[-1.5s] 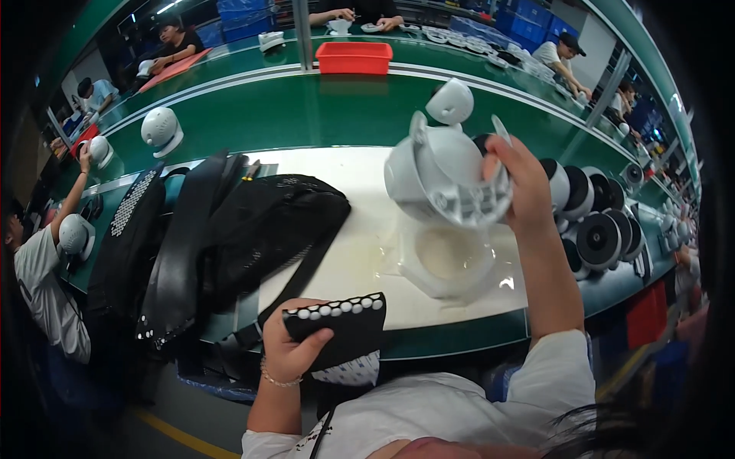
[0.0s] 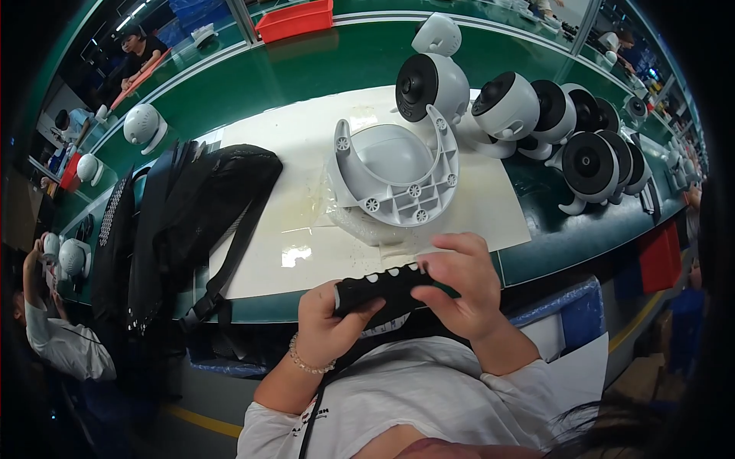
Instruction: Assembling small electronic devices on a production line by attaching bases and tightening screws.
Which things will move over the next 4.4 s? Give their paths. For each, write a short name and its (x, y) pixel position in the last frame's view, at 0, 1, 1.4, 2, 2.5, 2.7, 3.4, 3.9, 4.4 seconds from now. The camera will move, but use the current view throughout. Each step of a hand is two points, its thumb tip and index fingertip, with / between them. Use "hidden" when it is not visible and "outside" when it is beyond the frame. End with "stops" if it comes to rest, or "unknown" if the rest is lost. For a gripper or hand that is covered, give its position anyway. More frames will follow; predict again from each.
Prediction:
black adhesive foot pad sheet: (385, 293) (394, 279) (403, 268) (405, 273) (413, 270) (413, 267) (411, 261) (397, 265) (389, 272)
white round device with crescent base: (390, 172) (390, 172) (395, 171) (396, 186) (368, 177) (365, 177) (360, 179) (371, 180) (376, 173)
left hand: (376, 303)/(373, 287) (382, 297)/(377, 282) (381, 283)/(380, 260) (380, 292)/(385, 268) (378, 296)/(392, 262) (379, 295)/(392, 260) (377, 289)/(386, 259) (386, 274)/(376, 253) (385, 274)/(376, 254)
right hand: (419, 288)/(429, 273) (439, 270)/(459, 250) (457, 137)/(465, 71) (461, 167)/(448, 113) (363, 156)/(348, 100) (370, 151)/(352, 98) (364, 161)/(350, 85) (366, 152)/(364, 85) (388, 219)/(386, 212)

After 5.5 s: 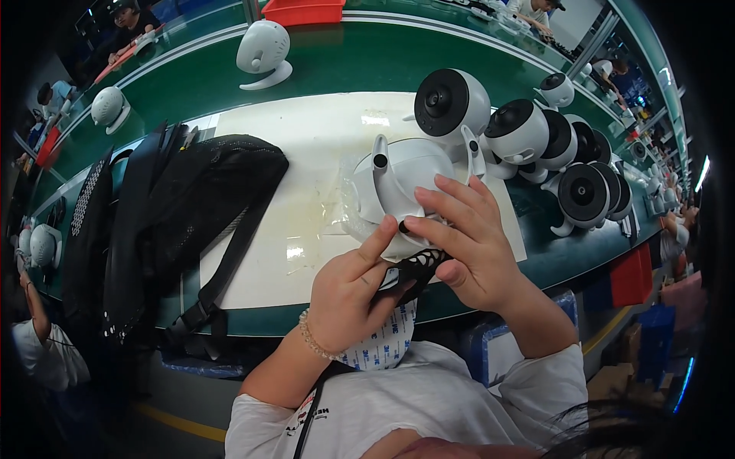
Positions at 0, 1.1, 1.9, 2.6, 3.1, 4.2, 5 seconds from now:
black adhesive foot pad sheet: (408, 282) (402, 309) (413, 294) (404, 284) (403, 282) (398, 283) (375, 281)
white round device with crescent base: (411, 187) (422, 186) (422, 186) (420, 190) (417, 189) (418, 190) (426, 193)
left hand: (399, 283)/(388, 272) (386, 304)/(399, 288) (388, 307)/(387, 297) (396, 286)/(383, 278) (396, 283)/(383, 274) (389, 279)/(370, 275) unknown
right hand: (429, 275)/(410, 223) (430, 318)/(429, 308) (418, 348)/(432, 367) (453, 223)/(461, 166) (460, 247)/(481, 206) (479, 243)/(481, 205) (441, 261)/(442, 247)

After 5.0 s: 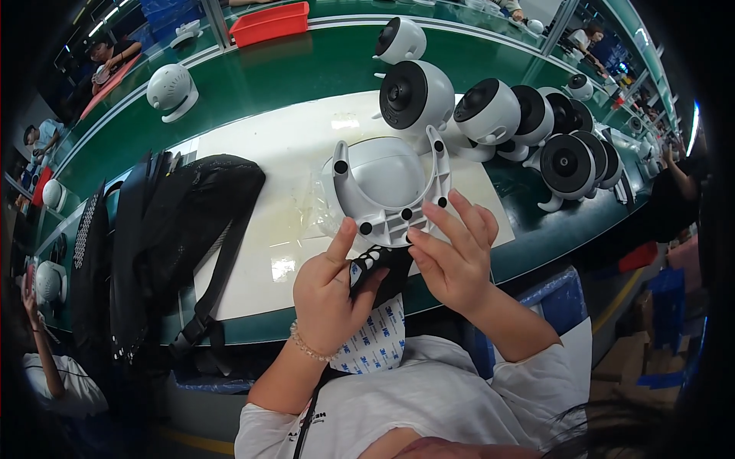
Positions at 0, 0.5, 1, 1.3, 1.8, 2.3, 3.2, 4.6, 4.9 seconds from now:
black adhesive foot pad sheet: (354, 277) (338, 277) (299, 279) (291, 277) (292, 278) (289, 274) (256, 284) (290, 297) (285, 295)
white round device with crescent base: (387, 185) (350, 174) (332, 64) (464, 56) stops
white round device with crescent base: (401, 41) (401, 41) (401, 41) (401, 41) (445, 53) (531, 3) (542, 316) hidden hidden
white round device with crescent base: (171, 90) (171, 90) (171, 90) (171, 90) (171, 90) (171, 90) (171, 90) (298, 45) (281, 49)
right hand: (416, 250)/(415, 236) (364, 151)/(368, 147) (305, 100)/(309, 97) (325, 25)/(328, 27) (440, 40)/(469, 46) (553, 0)/(565, 4) (553, 312)/(562, 331) (282, 35)/(329, 15) (281, 34)/(318, 21)

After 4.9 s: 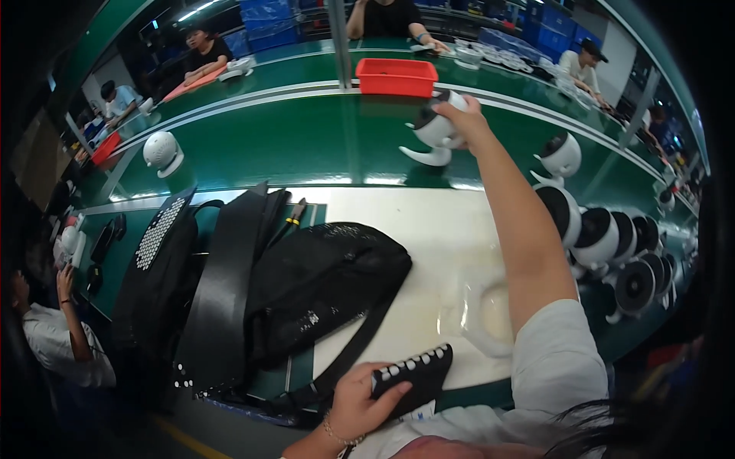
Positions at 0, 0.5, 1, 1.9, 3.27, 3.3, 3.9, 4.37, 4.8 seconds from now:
black adhesive foot pad sheet: (413, 379) (478, 410) (484, 382) (500, 397) (506, 382) stops
white round device with crescent base: (438, 126) (526, 346) (523, 305) (520, 306) (529, 310) (529, 309) (514, 308) stops
left hand: (409, 388)/(397, 372) (453, 409)/(460, 398) (479, 379)/(479, 347) (486, 402)/(483, 395) (488, 390)/(497, 376) (487, 389)/(496, 375) (488, 381)/(491, 370) (491, 381)/(496, 371) (496, 381)/(500, 369)
right hand: (436, 107)/(463, 100) (567, 278)/(527, 277) (537, 258)/(516, 261) (534, 390)/(540, 378) (576, 282)/(594, 231) (575, 282)/(594, 232) (571, 303)/(602, 268) (521, 318)/(540, 287) (536, 349)/(547, 330)

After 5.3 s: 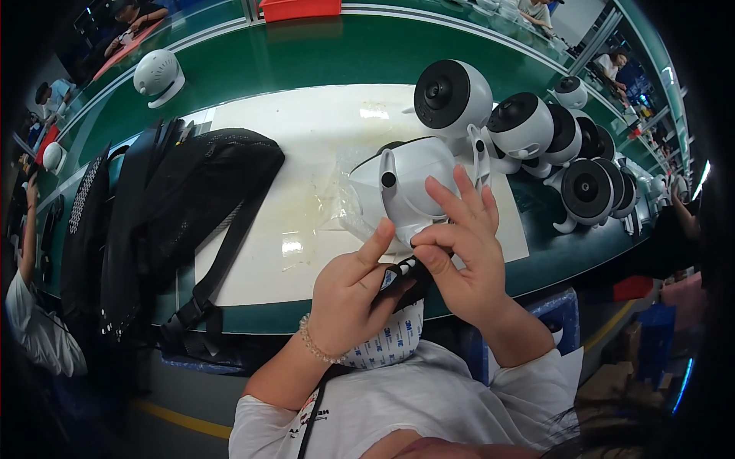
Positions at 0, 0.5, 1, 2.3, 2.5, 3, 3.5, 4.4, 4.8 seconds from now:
right hand: (420, 249)/(422, 244) (423, 241)/(423, 236) (423, 243)/(424, 239) (425, 310)/(432, 303) (423, 310)/(435, 304) (426, 294)/(453, 282) (454, 257)/(525, 223) (456, 252)/(471, 222) (444, 221)/(518, 161)

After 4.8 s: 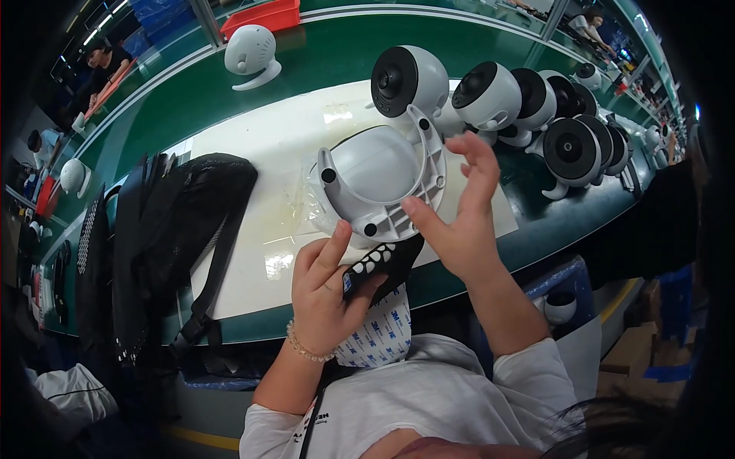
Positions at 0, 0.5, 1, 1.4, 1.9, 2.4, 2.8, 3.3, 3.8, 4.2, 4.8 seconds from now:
black adhesive foot pad sheet: (381, 271) (380, 271) (380, 269) (382, 266) (380, 269) (378, 271) (379, 268) (285, 275) (285, 284) (284, 280) (290, 297)
white round device with crescent base: (380, 174) (378, 175) (379, 174) (382, 172) (382, 175) (381, 176) (381, 175) (263, 94) (265, 54) stops
white round device with crescent base: (252, 53) (252, 53) (252, 53) (252, 53) (252, 53) (252, 53) (252, 53) (252, 53) (252, 53) (364, 21) (305, 145)
left hand: (372, 277)/(354, 264) (373, 277)/(352, 269) (369, 276)/(352, 261) (373, 273)/(351, 267) (373, 275)/(350, 264) (374, 273)/(349, 267) (373, 272)/(348, 270) (285, 289)/(263, 274) (282, 301)/(265, 280) (283, 297)/(267, 278) (285, 304)/(271, 286)
right hand: (409, 207)/(473, 130) (449, 188)/(473, 142) (451, 208)/(476, 161) (446, 179)/(472, 127) (423, 227)/(427, 224) (419, 232)/(424, 228) (424, 206)/(425, 173) (279, 120)/(291, 111) (308, 69)/(310, 72) (368, 61)/(374, 60) (374, 58)/(364, 85)

